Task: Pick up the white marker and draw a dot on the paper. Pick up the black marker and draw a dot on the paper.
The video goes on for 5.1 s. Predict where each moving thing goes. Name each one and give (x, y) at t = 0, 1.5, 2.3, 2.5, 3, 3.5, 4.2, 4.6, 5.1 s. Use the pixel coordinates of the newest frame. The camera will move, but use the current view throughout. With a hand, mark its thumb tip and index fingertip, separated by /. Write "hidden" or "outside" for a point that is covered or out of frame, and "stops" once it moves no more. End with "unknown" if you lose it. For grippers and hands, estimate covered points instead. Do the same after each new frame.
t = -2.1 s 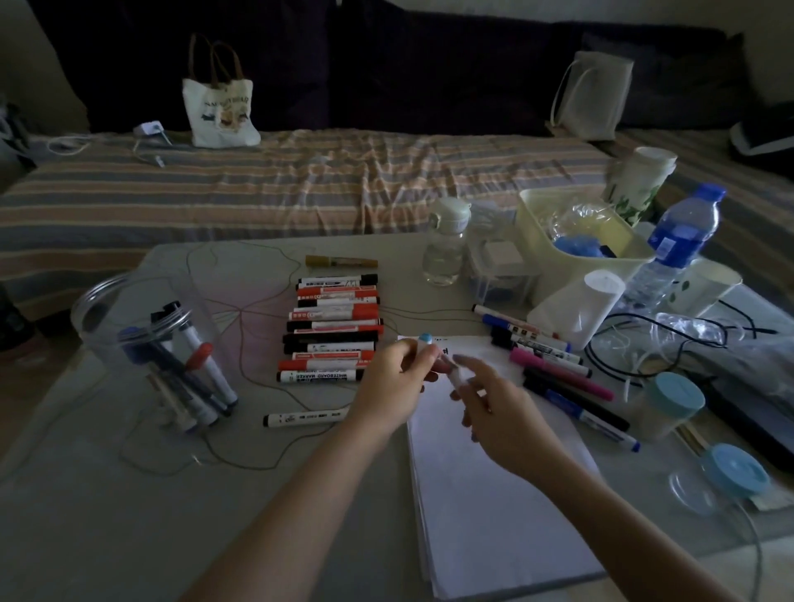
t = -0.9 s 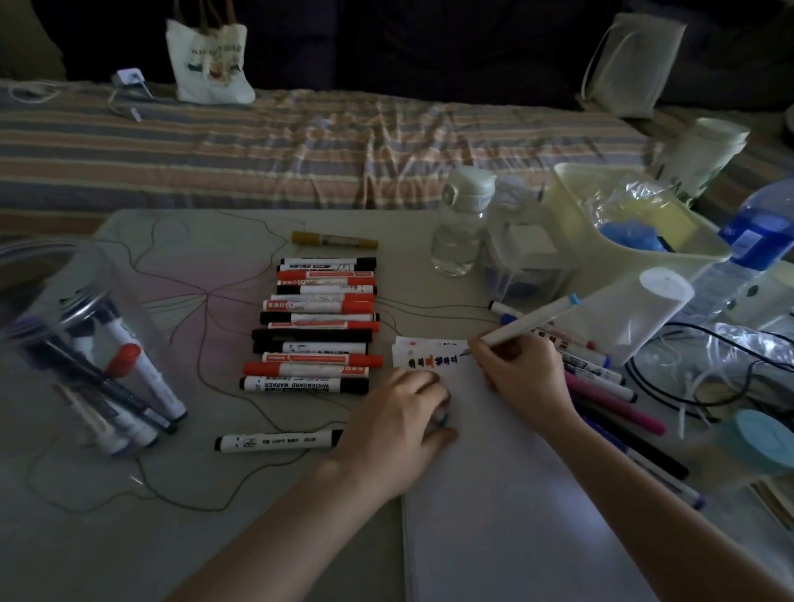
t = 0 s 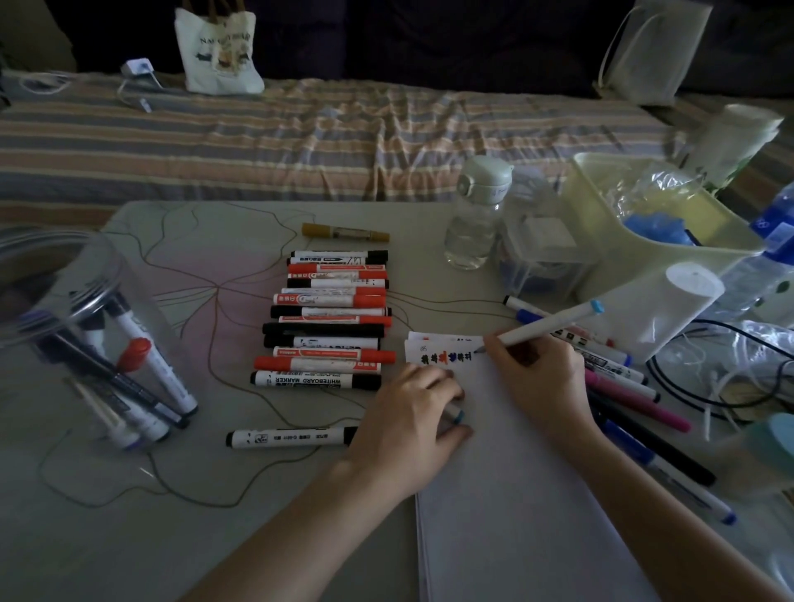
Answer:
white marker with light blue ends: (543, 326) (555, 328) (631, 444) (622, 447) (601, 452) (504, 422) (645, 442) (685, 481) (685, 481)
slim white marker with black cap: (295, 437) (295, 437) (295, 437) (295, 437) (295, 437) (295, 437) (341, 432) (331, 427) (388, 427)
left hand: (474, 424)/(465, 389) (453, 405)/(456, 392) (443, 385)/(449, 385) (459, 387)/(454, 384) (473, 394)/(463, 387) (437, 381)/(437, 352) (351, 437)/(354, 404) (294, 426)/(328, 393) (398, 449)/(404, 421)
right hand: (494, 334)/(494, 343) (499, 333)/(499, 340) (551, 396)/(536, 407) (538, 406)/(516, 404) (526, 408)/(522, 426) (524, 434)/(517, 426) (652, 446)/(637, 407) (453, 450)/(441, 422) (398, 440)/(388, 422)

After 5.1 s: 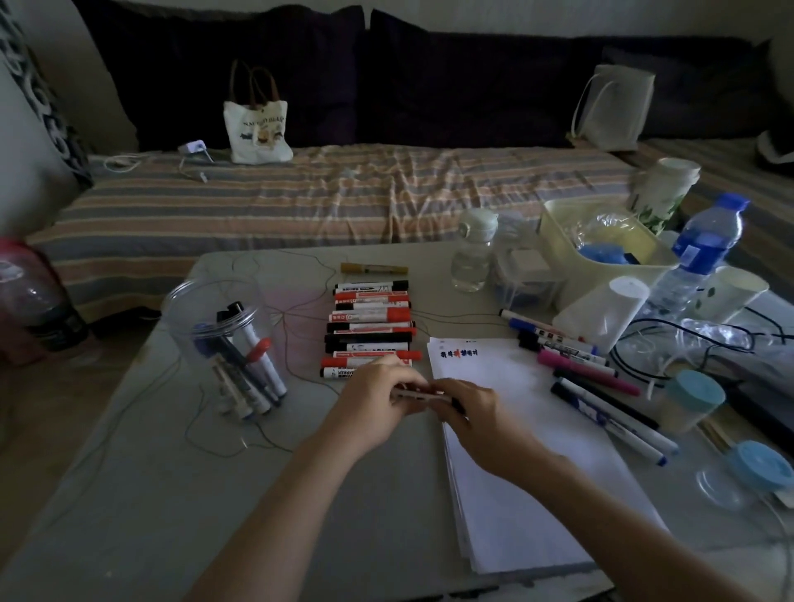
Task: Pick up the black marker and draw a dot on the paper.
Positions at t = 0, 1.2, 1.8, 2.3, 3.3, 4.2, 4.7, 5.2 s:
slim white marker with black cap: (422, 396) (466, 376) (490, 384) (523, 339) (521, 328) stops
left hand: (431, 403)/(434, 386) (431, 343)/(446, 340) (368, 341)/(374, 341) (431, 361)/(436, 357) (461, 388)/(480, 375) stops
right hand: (431, 398)/(422, 390) (478, 388)/(465, 385) (484, 387)/(482, 395) (512, 347)/(509, 328) (490, 337)/(493, 347) stops

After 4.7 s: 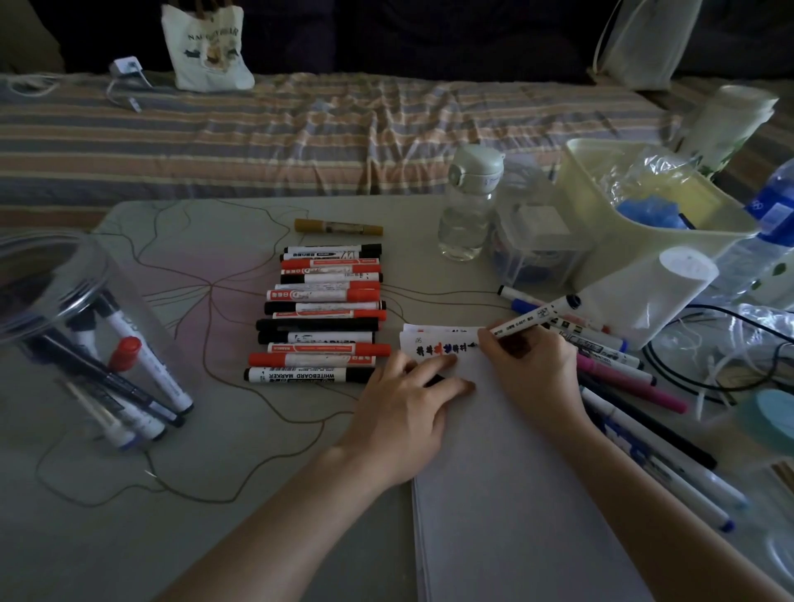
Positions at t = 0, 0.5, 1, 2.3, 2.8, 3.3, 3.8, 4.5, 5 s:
slim white marker with black cap: (530, 319) (527, 321) (530, 319) (478, 345) (464, 356) (360, 350) (57, 250) (94, 393) (94, 393)
left hand: (443, 396)/(469, 382) (443, 395)/(468, 383) (445, 396)/(470, 380) (358, 384)/(368, 366) (357, 387)/(362, 367) (254, 353)/(242, 322) outside (127, 256)/(117, 250) (256, 414)/(274, 391)
right hand: (486, 328)/(488, 336) (484, 329)/(484, 335) (485, 331)/(488, 341) (415, 350)/(398, 376) (384, 365)/(384, 396) (395, 409)/(382, 404) (76, 314)/(90, 292) (354, 377)/(340, 370) (330, 402)/(328, 374)

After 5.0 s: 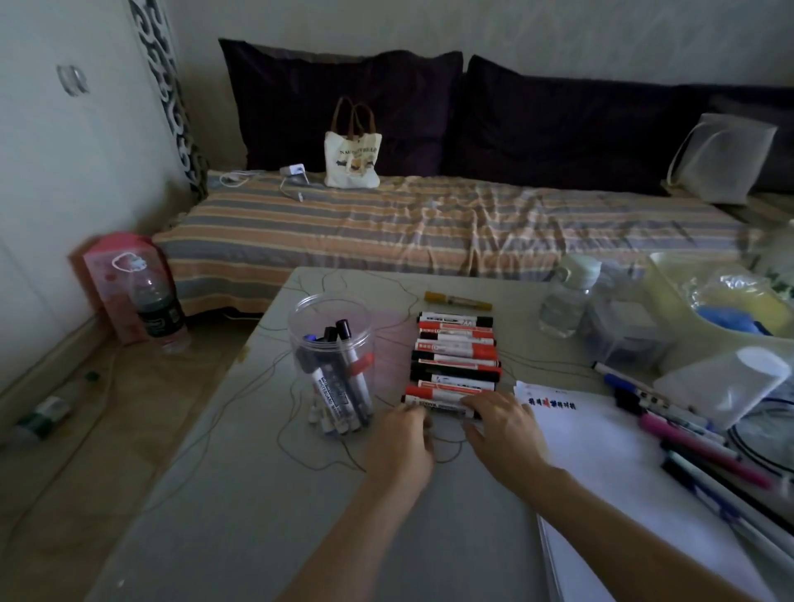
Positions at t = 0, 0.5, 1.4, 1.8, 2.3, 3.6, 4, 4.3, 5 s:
thick white marker with black cap: (442, 406) (507, 389) (610, 487) (584, 432) (604, 441) (635, 382) (632, 389) stops
left hand: (419, 427)/(429, 413) (456, 408)/(452, 400) (561, 408)/(573, 406) (547, 392)/(557, 392) (529, 403)/(533, 404) (558, 441)/(564, 428) (555, 442)/(563, 429) (557, 441)/(564, 429) (563, 444)/(562, 428)
right hand: (465, 429)/(464, 408) (498, 394)/(506, 398) (579, 441)/(572, 458) (570, 419)/(588, 457) (592, 435)/(594, 452) (591, 389)/(593, 396) (592, 393)/(595, 402) stops

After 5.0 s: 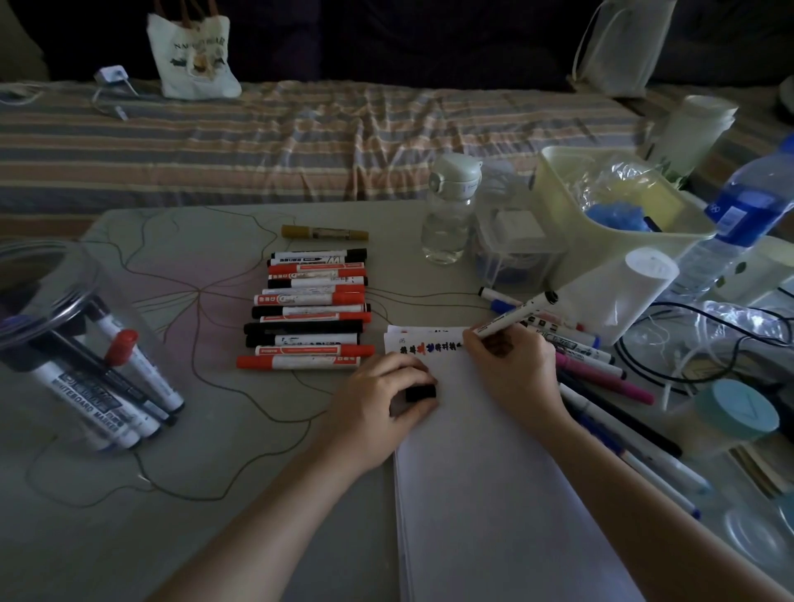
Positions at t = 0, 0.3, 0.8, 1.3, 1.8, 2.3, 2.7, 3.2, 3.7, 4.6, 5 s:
thick white marker with black cap: (511, 317) (515, 315) (512, 315) (527, 295) (506, 369) (513, 371) (516, 374) (509, 378) (482, 387) (321, 353) outside
left hand: (436, 398)/(437, 378) (433, 399)/(437, 378) (435, 397)/(437, 378) (414, 343)/(413, 332) (321, 384)/(335, 378) (331, 389)/(341, 393) (349, 392)/(363, 382) (367, 395)/(381, 386) (372, 403)/(370, 403) (235, 349)/(225, 337) outside
right hand: (470, 330)/(474, 339) (473, 328)/(478, 338) (472, 330)/(479, 344) (469, 307)/(474, 328) (454, 377)/(434, 395) (453, 379)/(439, 405) (464, 386)/(451, 409) (444, 391)/(435, 409) (412, 405)/(411, 421) (356, 421)/(355, 417) (133, 336)/(154, 316)

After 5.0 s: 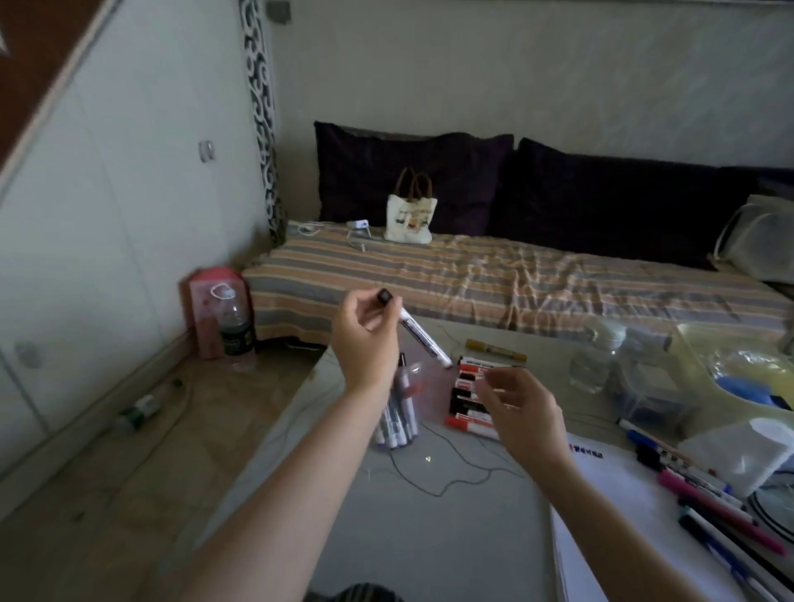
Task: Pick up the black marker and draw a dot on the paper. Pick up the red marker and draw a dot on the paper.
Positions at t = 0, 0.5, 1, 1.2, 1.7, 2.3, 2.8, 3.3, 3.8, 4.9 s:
thick white marker with black cap: (418, 331) (393, 400) stops
white marker with red cap: (476, 427) (476, 427) (476, 427) (479, 425) (509, 429) (588, 451) (669, 464) (673, 440) (655, 437) (650, 438)
left hand: (398, 301)/(387, 297) (403, 343)/(396, 347) (480, 446)/(477, 428) (470, 448)/(470, 436) (482, 404)/(491, 413) (553, 417)/(568, 426) (601, 459)/(588, 454) (584, 475)/(577, 462) stops
right hand: (477, 382)/(483, 376) (523, 434)/(523, 434) (522, 445)/(509, 424) (494, 442)/(493, 420) (514, 444)/(506, 441) (583, 460)/(589, 487) (657, 478)/(636, 442) (646, 432)/(632, 447) (616, 438)/(615, 447) (613, 444)/(616, 454)

